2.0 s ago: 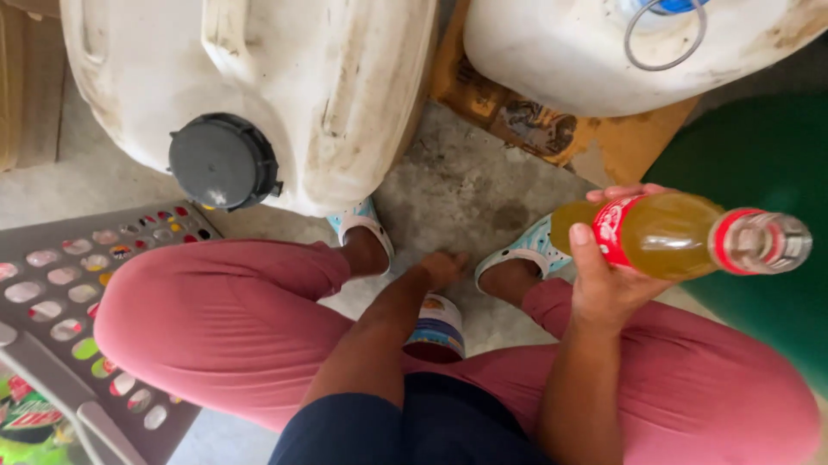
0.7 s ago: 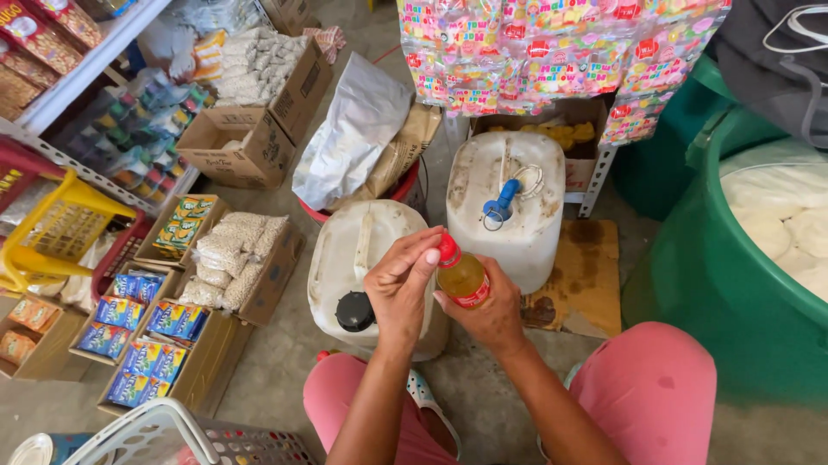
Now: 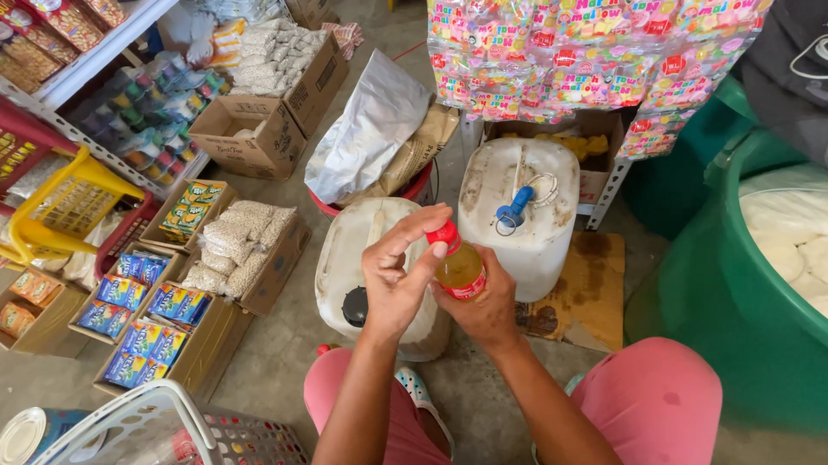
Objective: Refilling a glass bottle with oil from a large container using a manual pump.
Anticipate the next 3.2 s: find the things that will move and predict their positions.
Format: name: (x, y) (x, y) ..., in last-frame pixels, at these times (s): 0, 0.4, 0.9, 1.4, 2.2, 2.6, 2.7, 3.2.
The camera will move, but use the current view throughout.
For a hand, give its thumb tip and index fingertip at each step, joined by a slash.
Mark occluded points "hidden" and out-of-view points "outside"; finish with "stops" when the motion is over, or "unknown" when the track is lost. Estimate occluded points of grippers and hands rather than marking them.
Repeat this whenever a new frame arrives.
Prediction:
oil-filled Coca-Cola bottle: (459, 269) (457, 270) (465, 267) (460, 283) (466, 272) (458, 293) (457, 290) (465, 279)
left hand: (445, 245)/(443, 222) (448, 246)/(440, 225) (465, 237)/(453, 218) (448, 238)/(462, 221) (456, 228)/(451, 209) (434, 232)/(457, 223) (437, 239)/(452, 222) (458, 241)/(452, 221)
right hand: (431, 282)/(460, 246) (430, 283)/(458, 245) (434, 280)/(465, 244) (432, 306)/(446, 268) (437, 290)/(456, 251) (441, 324)/(438, 294) (437, 319)/(440, 290) (435, 296)/(452, 249)

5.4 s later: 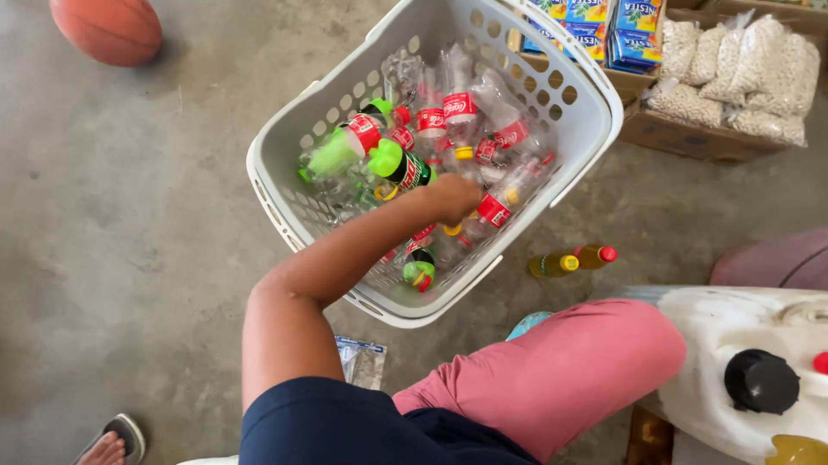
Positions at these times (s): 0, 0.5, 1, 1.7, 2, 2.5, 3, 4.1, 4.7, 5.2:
yellow bottle cap: (452, 229) (511, 203) (619, 157) (733, 177) outside outside outside outside outside outside
left hand: (457, 216)/(463, 209) (464, 200)/(464, 198) (614, 135)/(645, 148) (721, 191)/(774, 145) outside outside outside outside outside outside

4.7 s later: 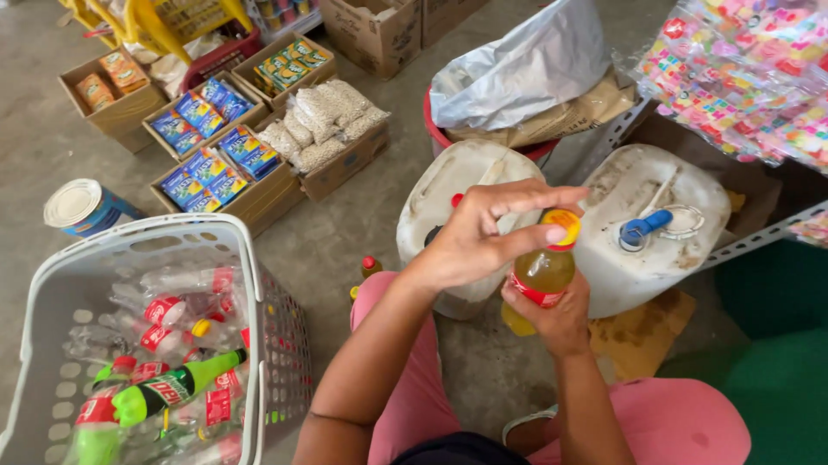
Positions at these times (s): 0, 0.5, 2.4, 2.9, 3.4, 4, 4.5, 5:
oil-filled Coca-Cola bottle: (541, 275) (553, 286) hidden (573, 354) (542, 293) (516, 314) (523, 369) (547, 343)
yellow bottle cap: (560, 227) (558, 235) hidden (618, 292) (535, 250) (497, 278) (510, 355) (558, 319)
left hand: (561, 233)/(577, 198) (593, 232)/(529, 235) (616, 343)/(613, 312) (620, 333)/(598, 274) (581, 269)/(505, 255) (528, 270)/(494, 274) (536, 355)/(524, 329) (601, 391)/(565, 286)
right hand: (509, 286)/(528, 260) (514, 294)/(545, 262) unknown

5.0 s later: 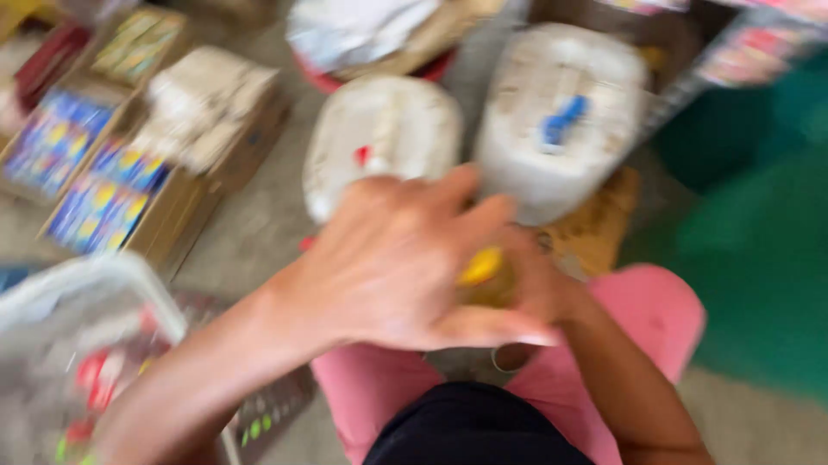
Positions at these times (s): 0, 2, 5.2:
oil-filled Coca-Cola bottle: (489, 282) hidden (314, 278)
yellow bottle cap: (480, 267) (230, 187) (302, 273)
empty clear bottle with yellow neck ring: (197, 420) (197, 420) (200, 439)
left hand: (536, 333)/(482, 227) (266, 180)/(218, 159) (207, 416)/(193, 426)
right hand: (508, 300)/(467, 236) (277, 250)/(257, 125) (521, 251)/(514, 236)

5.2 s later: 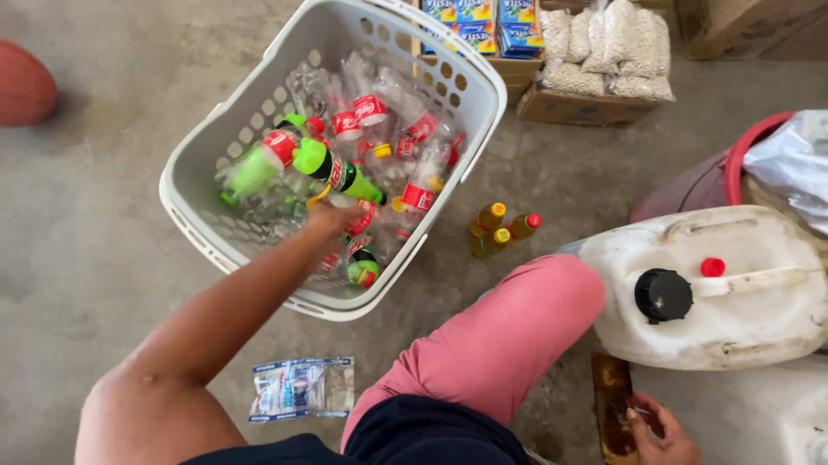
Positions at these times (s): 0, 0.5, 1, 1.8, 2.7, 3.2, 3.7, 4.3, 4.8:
empty clear bottle with yellow neck ring: (361, 217) (341, 199) (539, 246) (521, 315) (477, 336) (472, 314) (657, 373) outside outside
left hand: (368, 208)/(345, 197) (376, 213)/(334, 182) (562, 287)/(542, 208) (458, 311)/(462, 270) (436, 300)/(452, 276) (422, 287)/(433, 260) (506, 250)/(529, 195) (728, 460)/(764, 415) (733, 453)/(779, 425)

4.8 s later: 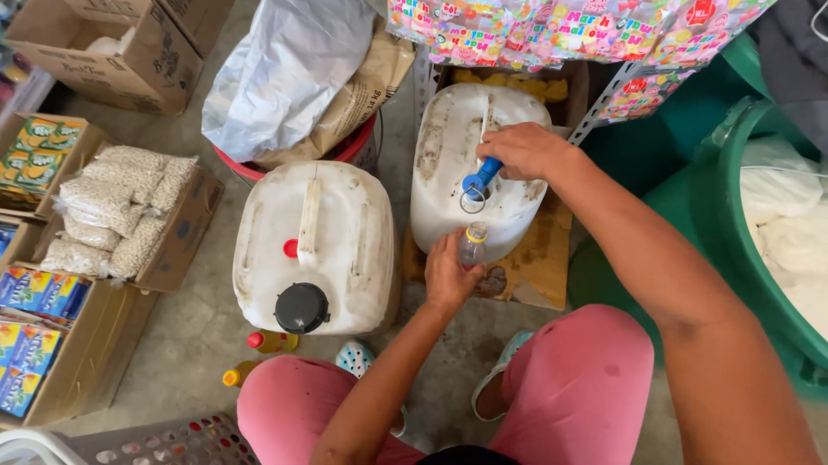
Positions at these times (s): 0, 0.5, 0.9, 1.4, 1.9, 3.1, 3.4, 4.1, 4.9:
empty clear bottle with yellow neck ring: (472, 249) (489, 221) (503, 210) (489, 222) (457, 229) (460, 221) (461, 218) (450, 211) (444, 213)
blue manual pump: (481, 178) (472, 168) (464, 157) (471, 155) (468, 173) (472, 160) stops
white jerrycan lid: (505, 205) (505, 205) (505, 205) (505, 205) (505, 205) (520, 131) (537, 211) (467, 230) hidden
left hand: (481, 267)/(463, 229) (502, 240)/(473, 208) (511, 232)/(485, 205) (504, 233)/(481, 204) (473, 224)/(458, 211) (476, 217)/(466, 202) (476, 212)/(465, 198) (466, 212)/(458, 196) (458, 211)/(449, 194)
right hand: (507, 173)/(492, 162) (503, 173)/(491, 153) (499, 177)/(503, 156) (479, 193)/(498, 180) (460, 205)/(481, 208) (514, 166)/(528, 120) (530, 261)/(536, 216) (459, 266)/(476, 243) (497, 232)/(514, 227)

